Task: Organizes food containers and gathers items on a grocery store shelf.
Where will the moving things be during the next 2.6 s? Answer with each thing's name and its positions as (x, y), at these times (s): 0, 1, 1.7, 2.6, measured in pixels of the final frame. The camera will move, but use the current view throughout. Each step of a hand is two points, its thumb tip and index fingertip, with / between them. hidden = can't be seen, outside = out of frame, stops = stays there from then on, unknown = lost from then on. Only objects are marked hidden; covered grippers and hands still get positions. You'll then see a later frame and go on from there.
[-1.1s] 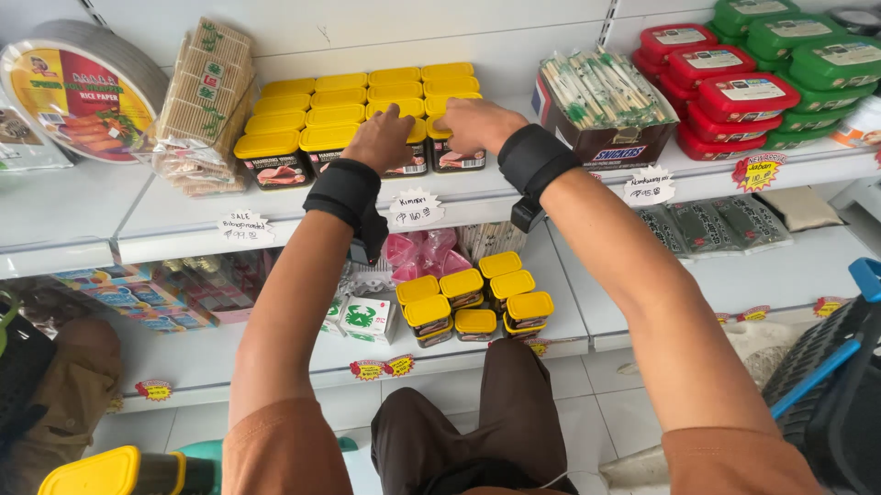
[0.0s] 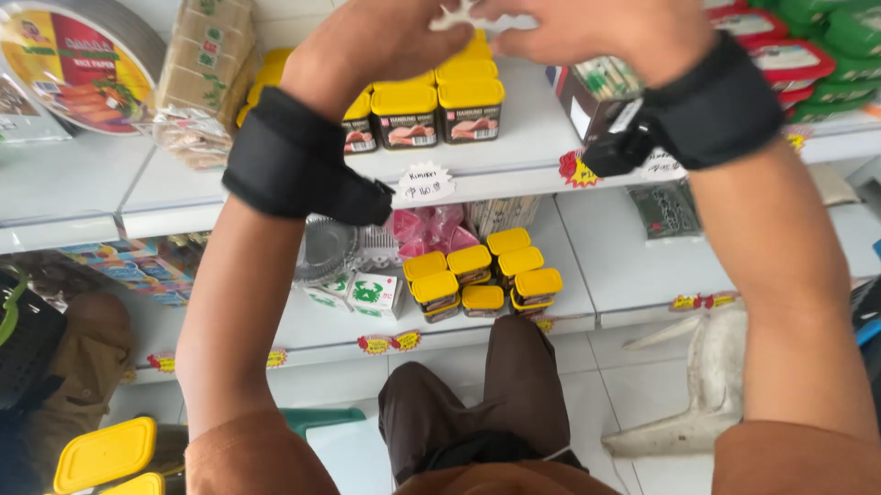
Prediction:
yellow-lidded luncheon meat can: (537, 286) (532, 277) (529, 279) (347, 126)
left hand: (464, 35)/(460, 2) (440, 291)/(445, 270) (441, 295)/(451, 269) unknown
right hand: (492, 48)/(475, 16) (534, 295)/(528, 266) (534, 296)/(527, 264) (347, 151)/(338, 111)

